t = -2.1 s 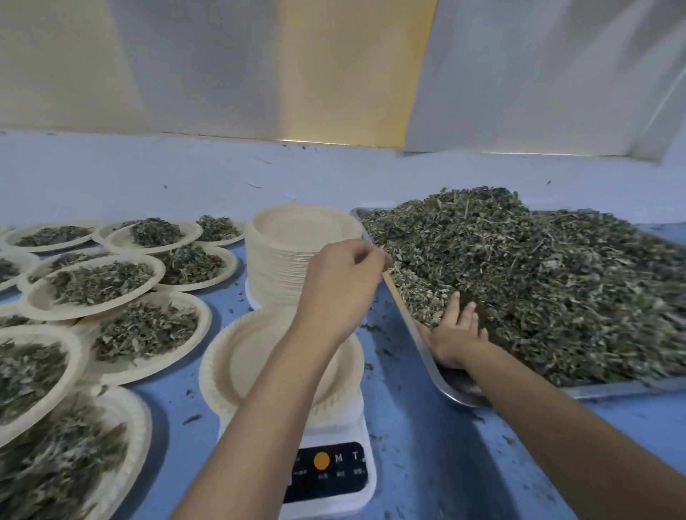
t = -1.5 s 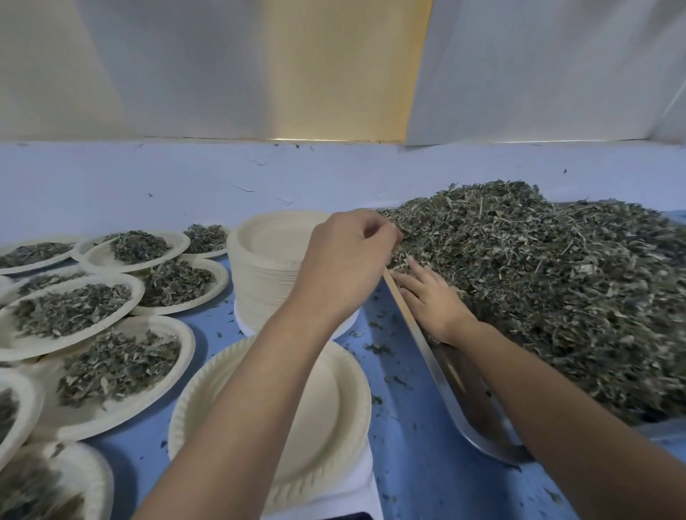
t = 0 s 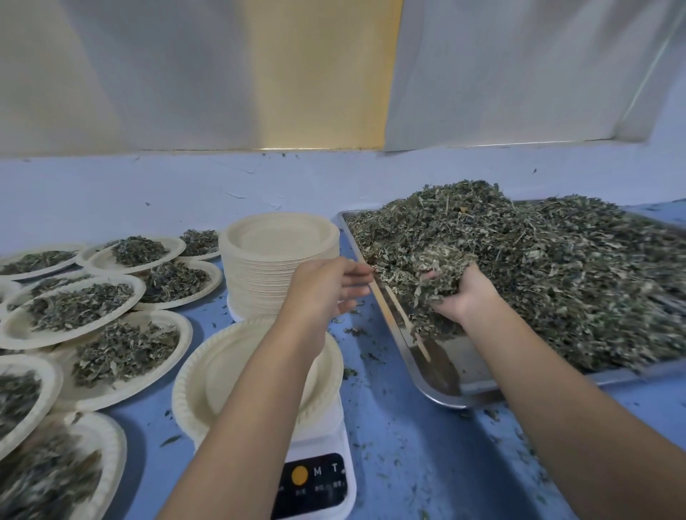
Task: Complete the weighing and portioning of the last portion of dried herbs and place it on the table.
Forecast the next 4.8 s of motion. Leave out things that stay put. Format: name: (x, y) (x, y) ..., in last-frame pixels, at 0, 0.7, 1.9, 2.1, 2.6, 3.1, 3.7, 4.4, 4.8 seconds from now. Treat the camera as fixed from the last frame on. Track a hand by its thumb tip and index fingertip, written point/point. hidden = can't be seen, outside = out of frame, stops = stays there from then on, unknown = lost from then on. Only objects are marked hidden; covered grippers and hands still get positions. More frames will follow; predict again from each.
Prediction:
handful of dried herbs: (437, 274) (205, 318) (206, 390) stops
left hand: (352, 263)/(371, 269) (202, 257)/(241, 262) (157, 279)/(174, 283) (152, 277)/(169, 281) (172, 273)/(183, 274) (180, 273)/(201, 272) (228, 266)/(257, 271) (246, 264)/(268, 270) (230, 262)/(256, 265)
right hand: (453, 253)/(434, 256) (240, 260)/(229, 286) (223, 316)/(238, 296) (244, 293)/(244, 291) (260, 287)/(247, 294) (235, 288)/(224, 281) (229, 306)/(223, 285) (273, 295)/(266, 310) (279, 285)/(262, 300)

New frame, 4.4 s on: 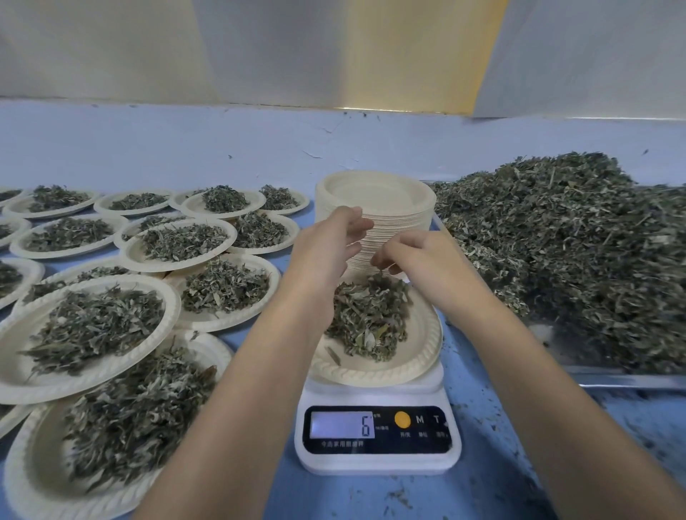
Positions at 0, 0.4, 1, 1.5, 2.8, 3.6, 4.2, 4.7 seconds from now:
small clump of dried herbs: hidden hidden hidden (360, 290) (356, 267) (339, 251) (331, 244) (343, 238)
left hand: (359, 212)/(377, 221) (344, 208)/(369, 214) (338, 216)/(368, 207) (321, 215)/(346, 205) (358, 234)/(371, 232) (326, 225)/(353, 233) (316, 217)/(347, 225) (331, 213)/(353, 223)
right hand: (379, 247)/(369, 262) (385, 238)/(370, 249) (376, 239)/(364, 253) (340, 308)/(346, 295) (341, 231)/(341, 227) (385, 202)/(367, 228) (364, 232)/(353, 229) (336, 251)/(338, 231)

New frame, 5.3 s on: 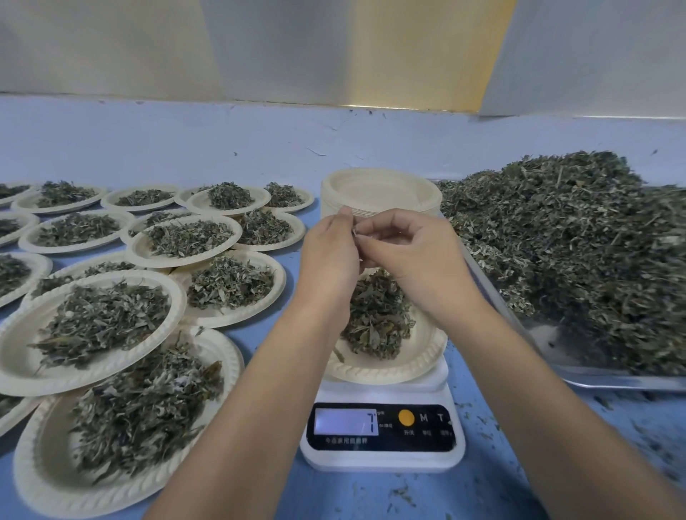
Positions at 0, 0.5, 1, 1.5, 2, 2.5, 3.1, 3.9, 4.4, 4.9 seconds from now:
paper plate: (376, 329) (376, 329) (376, 329) (376, 329) (376, 329) (376, 329) (376, 329) (338, 292) (186, 210) (127, 168)
handful of dried herbs: (375, 315) (375, 315) (375, 315) (375, 315) (375, 315) (375, 315) (375, 315) (332, 278) (177, 201) (123, 161)
small clump of dried herbs: (361, 228) (371, 222) (511, 247) hidden hidden hidden hidden hidden hidden hidden
left hand: (343, 208)/(371, 225) (358, 198)/(386, 194) (488, 190)/(538, 210) (542, 214)/(531, 229) (544, 223)/(547, 238) (433, 214)/(461, 207) (284, 255)/(293, 248) (279, 249)/(287, 251) (125, 191)/(132, 193) (62, 167)/(78, 170)
right hand: (351, 239)/(352, 238) (423, 212)/(409, 207) (540, 233)/(508, 228) (556, 255)/(555, 225) (551, 240)/(543, 220) (467, 224)/(452, 209) (430, 270)/(416, 253) (400, 238)/(381, 219) (256, 189)/(254, 193) (171, 175)/(174, 180)

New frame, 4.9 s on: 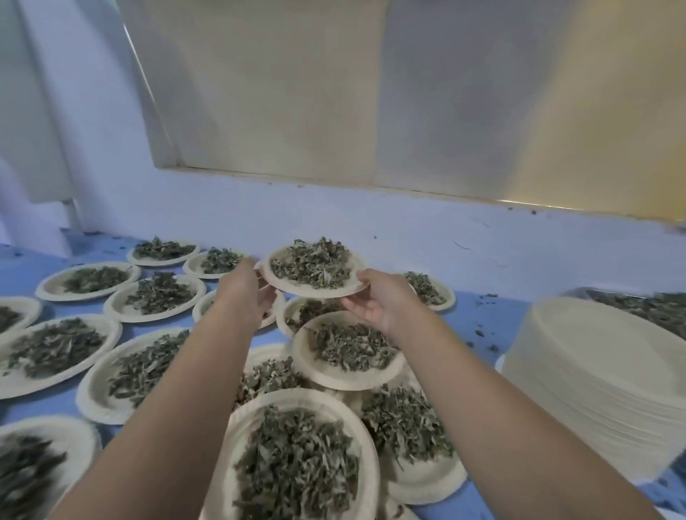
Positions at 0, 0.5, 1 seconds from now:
paper plate: (314, 271) (290, 269) (293, 277)
handful of dried herbs: (312, 264) (289, 264) (291, 274)
left hand: (255, 261)/(264, 262) (272, 285)/(268, 288) (269, 293)/(292, 307)

